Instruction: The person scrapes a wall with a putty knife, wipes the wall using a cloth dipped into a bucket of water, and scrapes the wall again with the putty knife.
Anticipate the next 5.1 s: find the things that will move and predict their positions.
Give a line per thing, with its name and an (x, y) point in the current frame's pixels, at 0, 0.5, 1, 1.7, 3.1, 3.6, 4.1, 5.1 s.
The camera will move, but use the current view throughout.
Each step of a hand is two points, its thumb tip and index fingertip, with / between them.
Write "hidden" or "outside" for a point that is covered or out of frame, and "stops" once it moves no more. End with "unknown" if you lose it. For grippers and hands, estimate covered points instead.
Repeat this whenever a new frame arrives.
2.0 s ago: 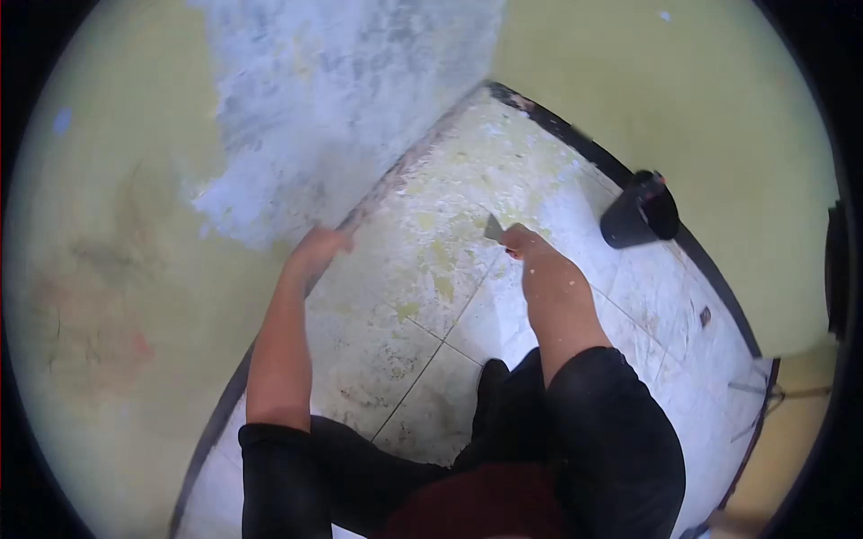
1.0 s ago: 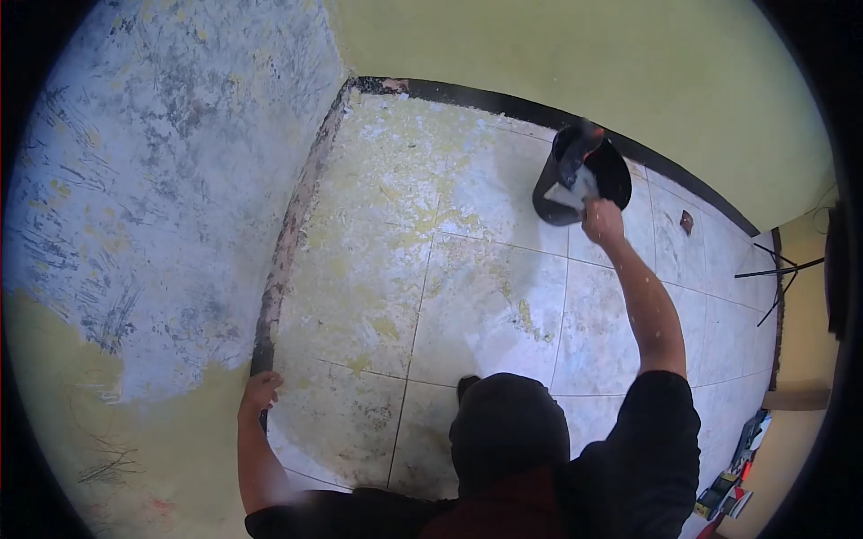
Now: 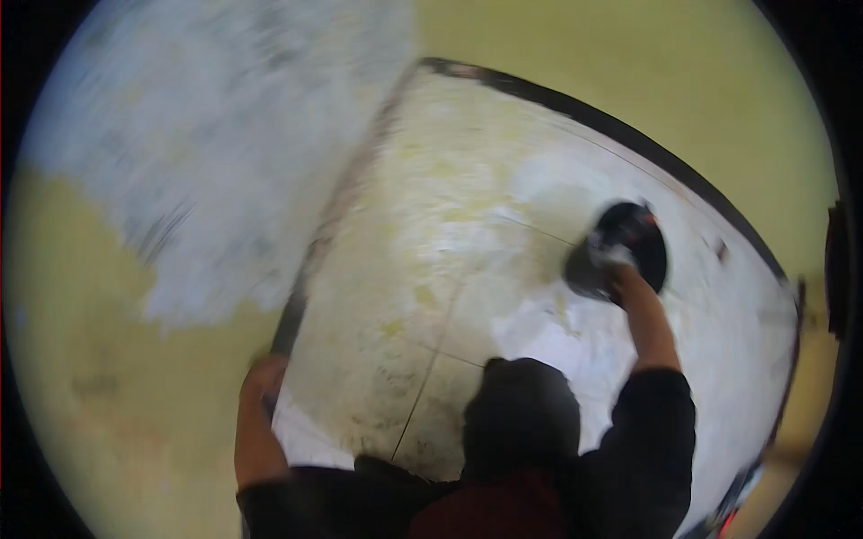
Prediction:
metal putty knife: (618, 259) (618, 256) (159, 274) (167, 312) (173, 315) (167, 314) (152, 306) (155, 341)
left hand: (286, 361)/(287, 367) (280, 343)/(276, 335) (142, 417)/(121, 407) (98, 454)/(72, 463) (100, 456)/(71, 462) (98, 459)/(70, 464) (101, 462)/(72, 464) (102, 468)/(72, 465)
right hand: (595, 268)/(599, 262) (642, 271)/(629, 246) (191, 286)/(174, 274) (191, 338)/(180, 322) (194, 339)/(184, 324) (189, 343)/(180, 326) (177, 339)/(168, 321) (179, 363)/(166, 346)

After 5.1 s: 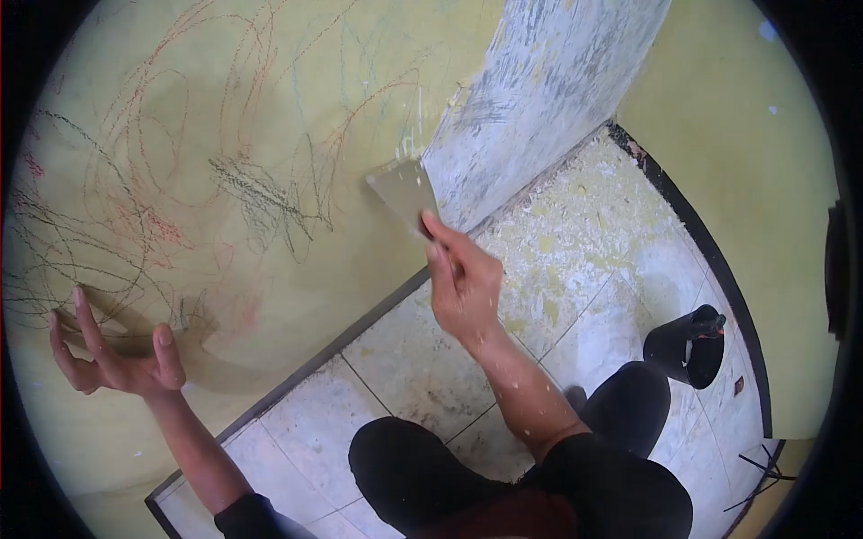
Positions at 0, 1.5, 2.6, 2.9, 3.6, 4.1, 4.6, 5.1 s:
metal putty knife: (413, 203) (406, 186) (680, 185) (723, 369) (719, 358) (716, 350) (716, 350) hidden
black and orange cloth: (708, 325) (708, 325) (708, 325) (708, 325) (687, 338) (706, 329) (736, 334) (730, 340)
left hand: (158, 329)/(74, 288) (158, 334)/(80, 289) (159, 321)/(91, 304) (466, 291)/(352, 285) (549, 280)/(555, 250) (551, 297)/(552, 274) (519, 306)/(526, 280) (528, 310)/(536, 285)
right hand: (437, 247)/(432, 218) (425, 232)/(422, 204) (668, 204)/(662, 186) (719, 380)/(718, 377) (667, 347)/(667, 347) (705, 333)/(706, 321) (750, 331)/(753, 327) (744, 332)/(747, 327)

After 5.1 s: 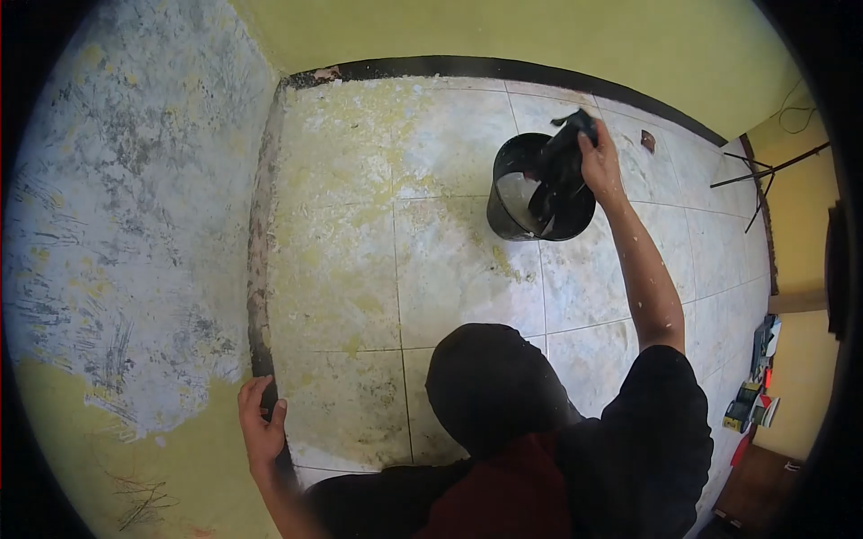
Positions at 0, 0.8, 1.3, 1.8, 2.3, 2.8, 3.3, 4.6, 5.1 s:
black and orange cloth: (562, 164) (524, 213) (547, 190) (547, 169) (543, 165) (550, 167) (232, 310) hidden (149, 497)
left hand: (282, 403)/(269, 379) (290, 398)/(279, 376) (484, 211)/(473, 184) (531, 147)/(538, 162) (540, 162)/(552, 179) (557, 170)/(563, 172) (213, 270)/(210, 268) unknown
right hand: (575, 135)/(577, 124) (514, 218)/(521, 209) (543, 170)/(545, 163) (553, 147)/(562, 134) (549, 159)/(537, 172) (544, 176)/(542, 172) (362, 258)/(326, 239) unknown

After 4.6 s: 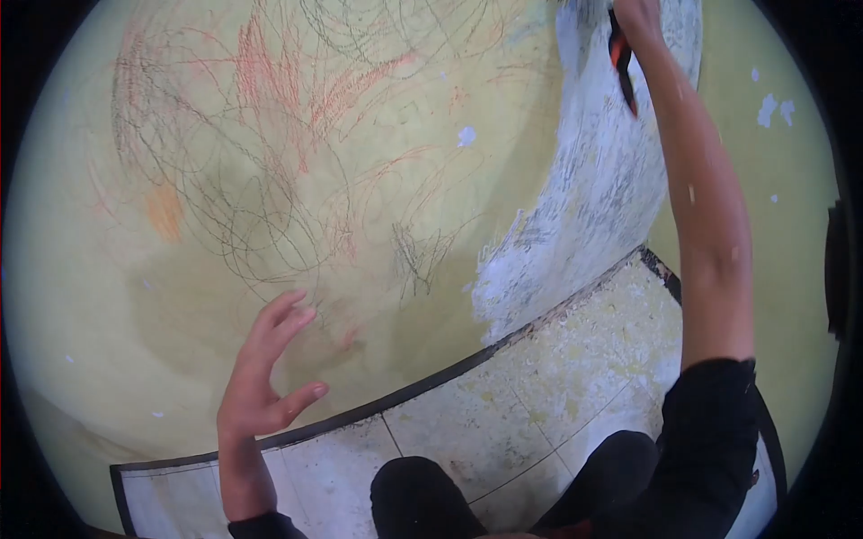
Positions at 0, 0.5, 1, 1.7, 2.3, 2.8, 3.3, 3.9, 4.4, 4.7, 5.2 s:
black and orange cloth: (620, 54) (416, 274) (497, 213) (519, 157) (469, 88) (399, 12) (658, 258) (763, 443) (727, 429) (707, 435) (707, 435)
left hand: (336, 396)/(316, 311) (307, 391)/(290, 357) (198, 394)/(190, 383) (180, 248)/(132, 235) unknown
right hand: outside (420, 283)/(391, 279) (462, 229)/(492, 194) (512, 169)/(492, 140) unknown

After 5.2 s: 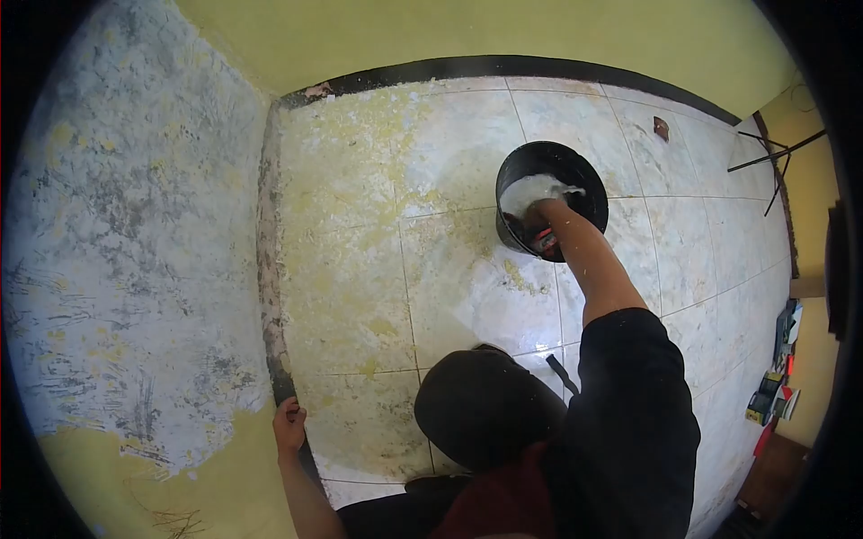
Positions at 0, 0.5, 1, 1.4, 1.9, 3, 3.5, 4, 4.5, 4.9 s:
metal putty knife: hidden hidden (535, 181) (180, 428) (259, 443) (256, 435) (254, 430) (256, 446) (234, 391) (248, 457)
left hand: (304, 412)/(295, 400) (300, 410)/(291, 397) (279, 407)/(267, 391) (232, 522)/(214, 518) unknown
right hand: (521, 221)/(521, 208) (548, 218)/(544, 210) (570, 197)/(543, 179) (203, 419)/(178, 414) (273, 457)/(265, 444) (268, 449)/(261, 436) (269, 445)/(262, 432) (273, 459)/(265, 446) (244, 405)/(242, 393) (262, 468)/(255, 454)

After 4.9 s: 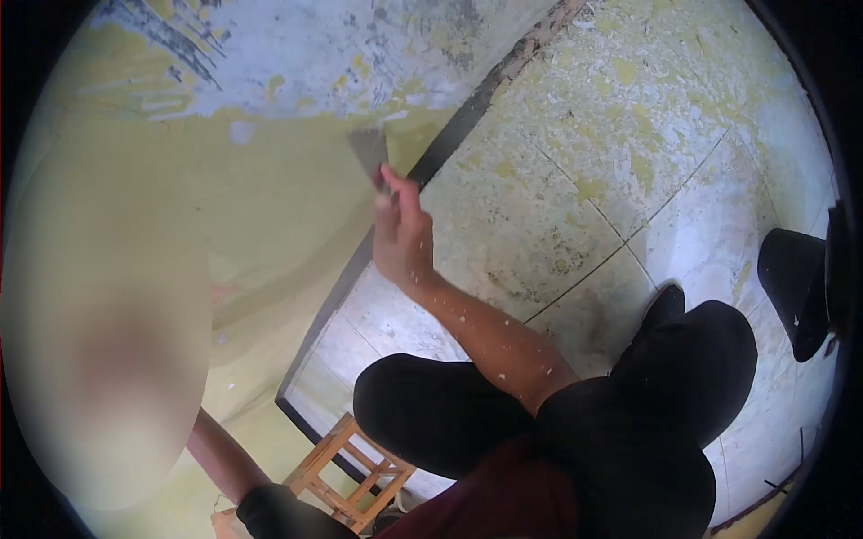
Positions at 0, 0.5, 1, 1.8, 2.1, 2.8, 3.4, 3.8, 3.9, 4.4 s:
metal putty knife: (374, 160) (435, 86) (473, 57) (401, 138) (401, 145) (449, 102) (442, 129) (463, 131) (437, 114) (440, 129)
right hand: (380, 194)/(389, 163) (420, 135)/(429, 113) (421, 135)/(433, 117) (413, 161)/(421, 137) (407, 176)/(414, 152) (453, 128)/(460, 108) (452, 154)/(455, 138) (473, 153)/(473, 174) (460, 145)/(470, 166) (447, 145)/(462, 169)

